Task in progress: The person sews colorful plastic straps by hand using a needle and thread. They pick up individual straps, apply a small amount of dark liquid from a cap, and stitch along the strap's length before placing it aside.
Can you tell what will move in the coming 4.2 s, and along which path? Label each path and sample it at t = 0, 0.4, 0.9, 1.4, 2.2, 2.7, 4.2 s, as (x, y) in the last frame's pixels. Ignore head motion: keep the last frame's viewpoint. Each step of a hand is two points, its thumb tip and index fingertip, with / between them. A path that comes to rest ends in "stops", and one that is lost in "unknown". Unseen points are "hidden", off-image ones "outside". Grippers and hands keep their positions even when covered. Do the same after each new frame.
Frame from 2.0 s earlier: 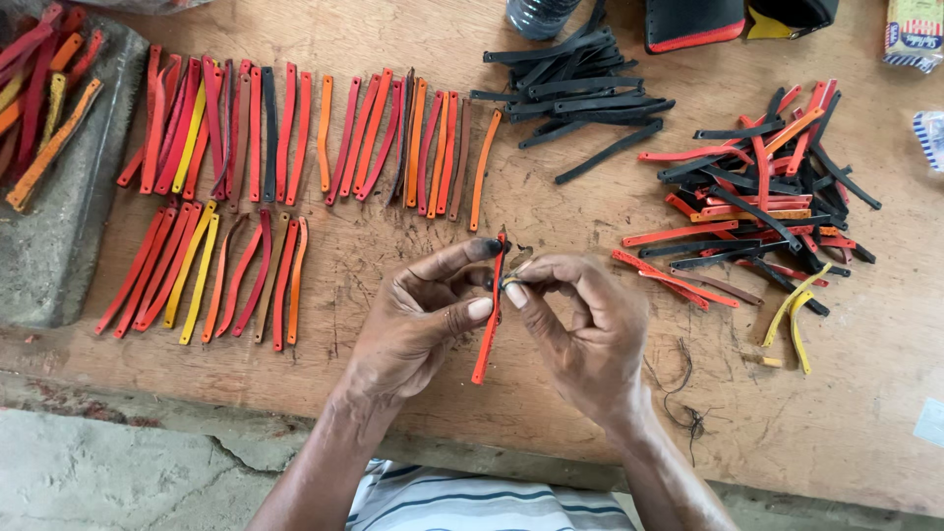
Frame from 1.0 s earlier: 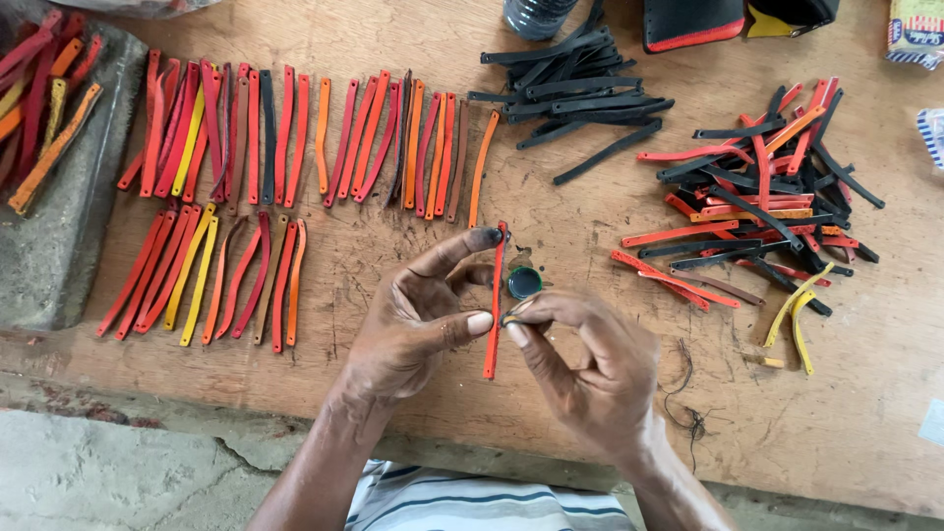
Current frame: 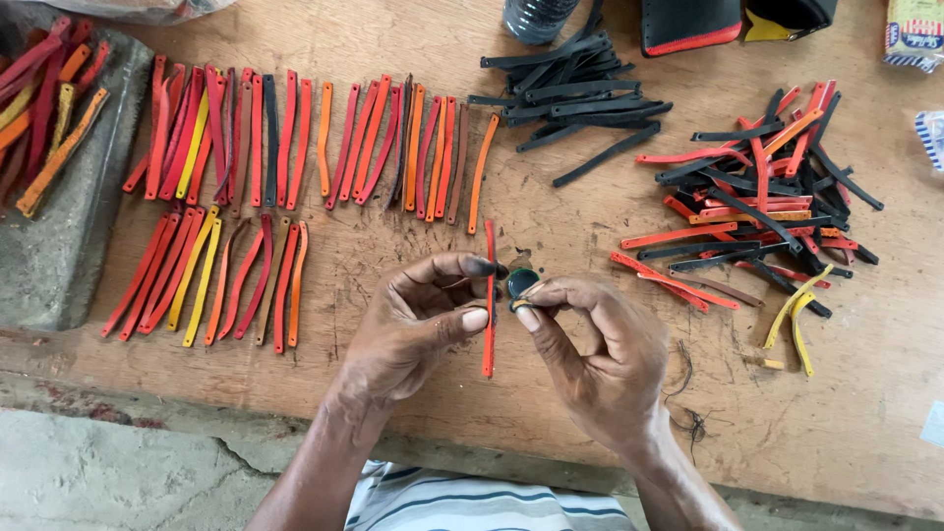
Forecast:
red strap: (490, 298) (492, 284) (497, 277) (494, 277) (491, 271) (485, 265) (478, 261)
small stained folded applicator: (521, 302) (507, 300) (514, 293) (508, 308) (510, 316) (507, 328) (505, 330)
left hand: (482, 317)/(484, 265) (481, 325)/(485, 249) (482, 337)/(488, 251) (486, 335)/(487, 245) (486, 332)/(482, 235) (483, 325)/(475, 231) (477, 324)/(464, 230)
right hand: (526, 316)/(544, 298) (509, 313)/(527, 292) (523, 308)/(535, 291) (513, 316)/(527, 300) (519, 332)/(530, 313) (509, 337)/(521, 321) (509, 335)/(519, 321)

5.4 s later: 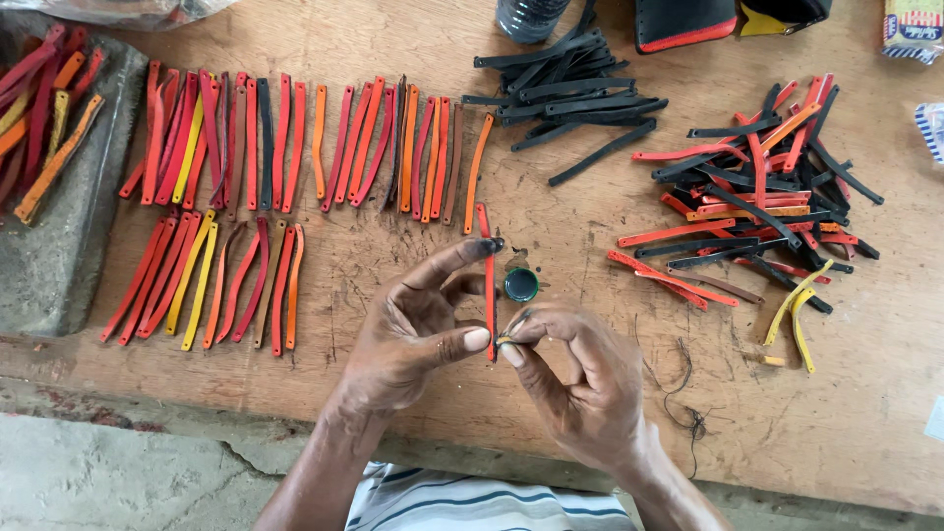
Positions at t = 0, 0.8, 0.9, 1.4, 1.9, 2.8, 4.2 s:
red strap: (490, 283) (481, 294) (483, 292) (485, 294) (486, 305) (405, 297) (366, 315)
small stained folded applicator: (506, 341) (500, 349) (495, 345) (503, 284) (512, 259) (530, 278) (453, 323)
left hand: (481, 344)/(481, 246) (469, 353)/(469, 247) (467, 353)/(472, 253) (473, 358)/(478, 253) (467, 359)/(483, 259) (401, 356)/(398, 258) (353, 275)/(364, 217)
right hand: (509, 349)/(524, 334) (505, 361)/(520, 344) (499, 359)/(514, 342) (505, 300)/(519, 280) (517, 272)/(531, 253) (534, 291)/(551, 274) (463, 337)/(469, 315)

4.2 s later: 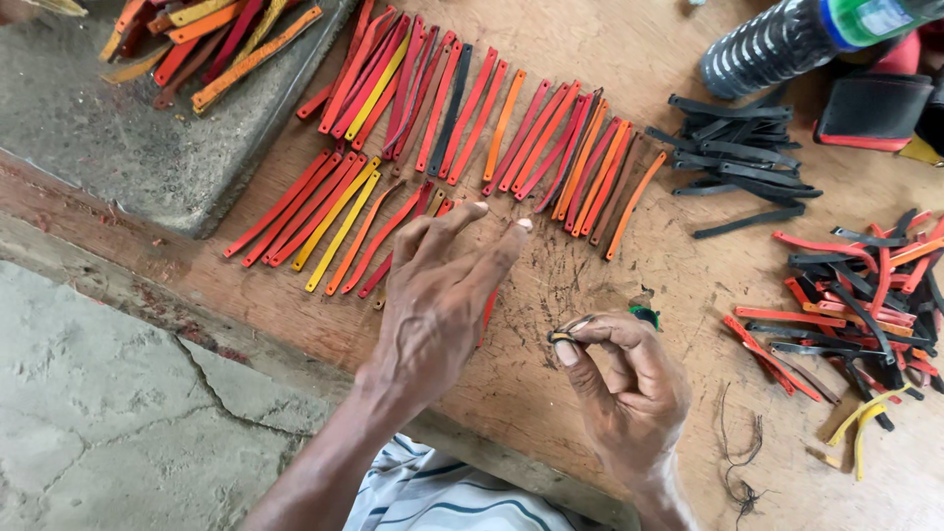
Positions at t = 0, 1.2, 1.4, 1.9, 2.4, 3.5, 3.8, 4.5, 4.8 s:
red strap: (488, 307) (499, 265) (481, 268) (443, 267) (442, 274) (449, 263) (443, 249) stops
small stained folded applicator: (562, 336) (580, 343) (579, 342) (572, 341) (568, 342) (557, 340) (558, 342) (604, 348) (680, 370)
left hand: (475, 262)/(524, 213) (494, 335)/(521, 274) (485, 315)/(509, 265) (414, 295)/(423, 223) (421, 290)/(451, 222) (461, 287)/(437, 230) (446, 289)/(419, 218) (541, 343)/(591, 296) (702, 363)/(703, 349)
right hand: (567, 352)/(584, 334) (584, 357)/(605, 341) (585, 358)/(603, 340) (578, 356)/(598, 337) (572, 358)/(590, 337) (563, 356)/(579, 338) (562, 355)/(577, 339) (603, 362)/(629, 348) (674, 384)/(705, 375)

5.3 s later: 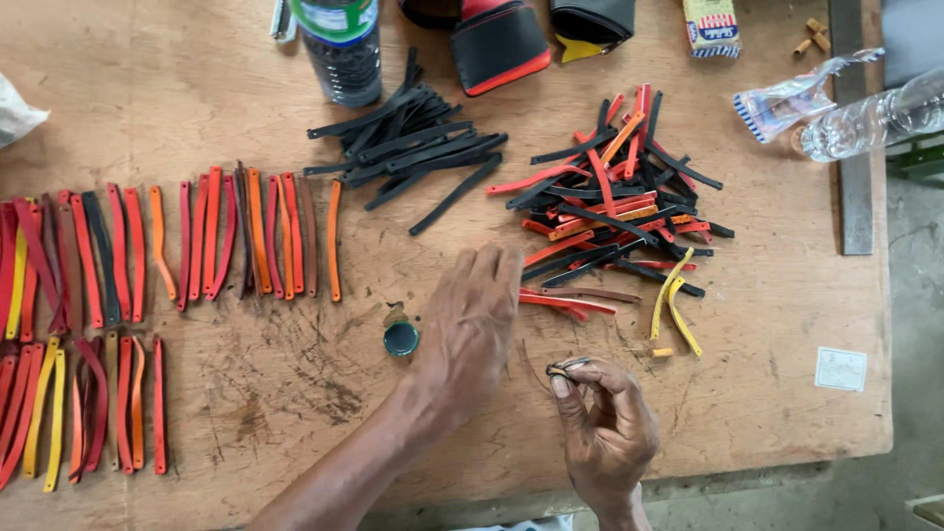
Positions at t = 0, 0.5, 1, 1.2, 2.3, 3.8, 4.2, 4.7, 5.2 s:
small stained folded applicator: (559, 370) (564, 361) (570, 365) (568, 362) (570, 363) (608, 362) (595, 359) (632, 380) (626, 379)
curved yellow strap: (679, 317) (679, 317) (679, 317) (679, 317) (679, 317) (679, 317) (679, 317) (679, 317) (652, 343)
yellow strap: (662, 291) (662, 291) (662, 291) (662, 291) (662, 291) (662, 297) (503, 289) stops
red strap: (568, 302) (559, 316) (559, 329) (559, 347) stops
red strap: (552, 305) (564, 313) (578, 305) (602, 326) stops
coral red strap: hidden hidden (651, 269) (651, 269) (651, 269) (697, 274) (727, 272) (727, 272) (675, 305)
black strap: hidden hidden (589, 269) (589, 269) (589, 269) (558, 330) (508, 311) stops
left hand: (488, 320)/(507, 259) (476, 316)/(507, 281) (509, 321)/(522, 297) (511, 298)/(494, 294) (505, 295)/(526, 279) (568, 315)/(589, 293) (456, 266)/(477, 232) (624, 334)/(651, 306) (580, 341)/(609, 314)
right hand: (562, 385)/(577, 371) (564, 376)/(584, 364) (571, 378)/(590, 366) (569, 376)/(588, 365) (571, 374)/(590, 360) (607, 375)/(630, 364) (596, 371)/(618, 359) (632, 390)/(658, 377) (629, 385)/(654, 376)

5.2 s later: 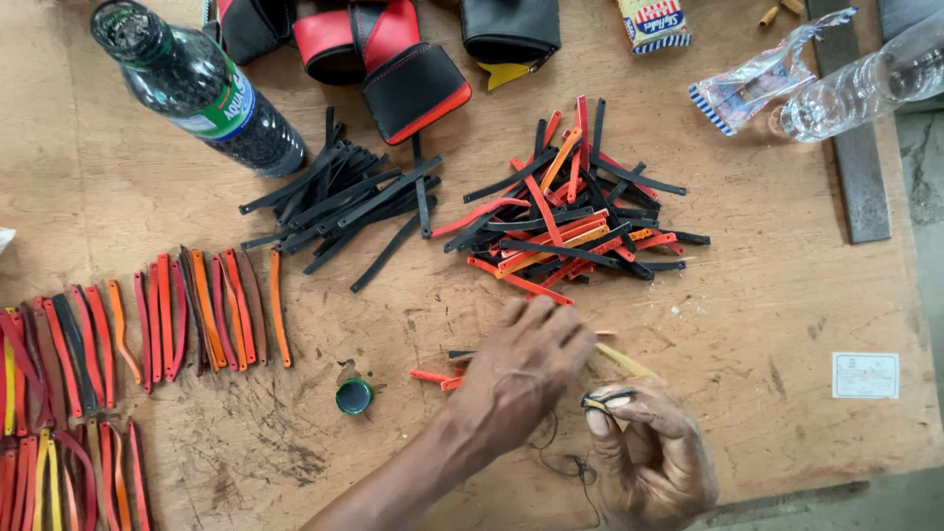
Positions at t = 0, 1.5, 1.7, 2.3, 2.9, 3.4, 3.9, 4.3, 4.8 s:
small stained folded applicator: (594, 401) (577, 399) (588, 434) (522, 388) (530, 377) (525, 361) (526, 364) (497, 372) (497, 335)
curved yellow strap: (622, 360) (403, 300) (403, 300) (403, 300) (403, 300) (439, 304) (435, 343) (434, 330) (425, 334)
yellow strap: (403, 334) (403, 334) (403, 334) (403, 334) (462, 296) (444, 318) (425, 340) stops
red strap: (520, 369) (520, 369) (520, 369) (520, 369) (514, 296) (519, 295) (500, 345) stops
red-orange strap: (456, 383) (456, 383) (456, 383) (456, 383) (489, 294) (460, 305) (430, 318) stops
coral red strap: (602, 335) (496, 318) (496, 318) (496, 318) (504, 301) (509, 288) (477, 291) stops
black strap: (463, 354) (463, 354) (463, 354) (463, 354) (478, 305) (440, 342) (390, 392) stops
black thread: (561, 454) (552, 423) hidden hidden hidden (648, 445) stops
left hand: (552, 357)/(584, 327) (488, 425)/(507, 403) (552, 475)/(581, 465) (423, 353)/(440, 298) (452, 304)/(460, 264) (466, 343)/(468, 284) (413, 316)/(423, 302) (395, 305)/(412, 310) (424, 335)/(415, 301)
right hand: (599, 407)/(624, 397) (581, 413)/(606, 400) (591, 442)/(627, 431) (529, 399)/(547, 385) (534, 393)/(549, 378) (530, 374)/(540, 355) (534, 381)/(545, 363) (504, 385)/(516, 370) (499, 345)/(511, 332)

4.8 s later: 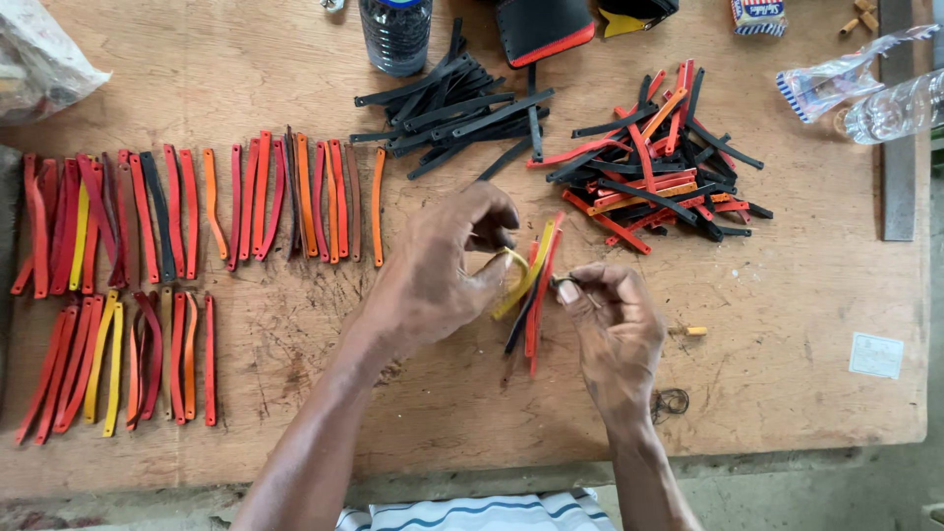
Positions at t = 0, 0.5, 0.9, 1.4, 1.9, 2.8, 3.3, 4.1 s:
small stained folded applicator: (562, 280) (476, 303) (449, 292) (447, 295) (454, 295) (446, 303) (447, 305) (453, 295)
curved yellow strap: (513, 261) (408, 314) (375, 329) (390, 334) (441, 307) (446, 313) (445, 313) (450, 354)
left hand: (510, 263)/(511, 227) (399, 301)/(397, 266) (384, 310)/(378, 290) (400, 320)/(394, 284) (434, 317)/(436, 299) (442, 325)/(445, 310) (437, 324)/(442, 307) (442, 312)/(444, 295)
right hand: (564, 289)/(575, 279) (486, 317)/(486, 294) (463, 308)/(449, 280) (456, 306)/(443, 283) (465, 307)/(466, 286) (455, 311)/(453, 287) (454, 315)/(455, 291) (459, 312)/(472, 290)

